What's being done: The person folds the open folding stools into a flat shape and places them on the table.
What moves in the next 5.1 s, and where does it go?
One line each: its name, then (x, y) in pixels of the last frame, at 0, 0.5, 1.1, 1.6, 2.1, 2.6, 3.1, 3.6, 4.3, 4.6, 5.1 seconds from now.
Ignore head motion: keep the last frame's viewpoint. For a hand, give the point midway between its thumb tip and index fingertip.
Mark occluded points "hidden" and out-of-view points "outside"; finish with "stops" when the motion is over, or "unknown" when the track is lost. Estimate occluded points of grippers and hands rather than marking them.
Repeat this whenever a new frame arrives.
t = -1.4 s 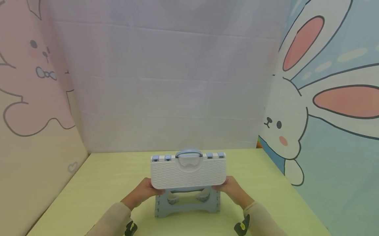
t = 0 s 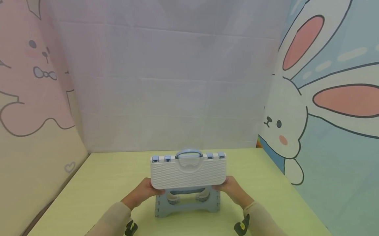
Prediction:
right hand: (211, 181) (210, 181) (210, 181) (210, 181) (210, 181) (210, 181) (210, 181) (211, 181) (216, 175) (214, 179) (213, 180)

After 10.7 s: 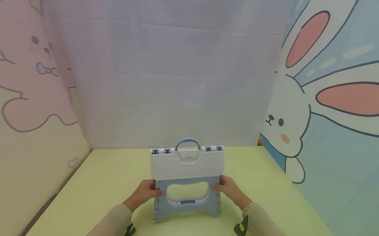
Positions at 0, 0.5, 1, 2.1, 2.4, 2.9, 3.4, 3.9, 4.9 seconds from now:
blue and white folding stool: (187, 182) (187, 185) (187, 188) (187, 193) (187, 196) (188, 199) (186, 201) (186, 202) (184, 204)
left hand: (164, 188) (163, 192) (163, 195) (163, 199) (163, 202) (162, 206) (161, 208) stops
right hand: (211, 181) (210, 183) (210, 187) (210, 192) (210, 195) (210, 199) (209, 202) (209, 203) (208, 206)

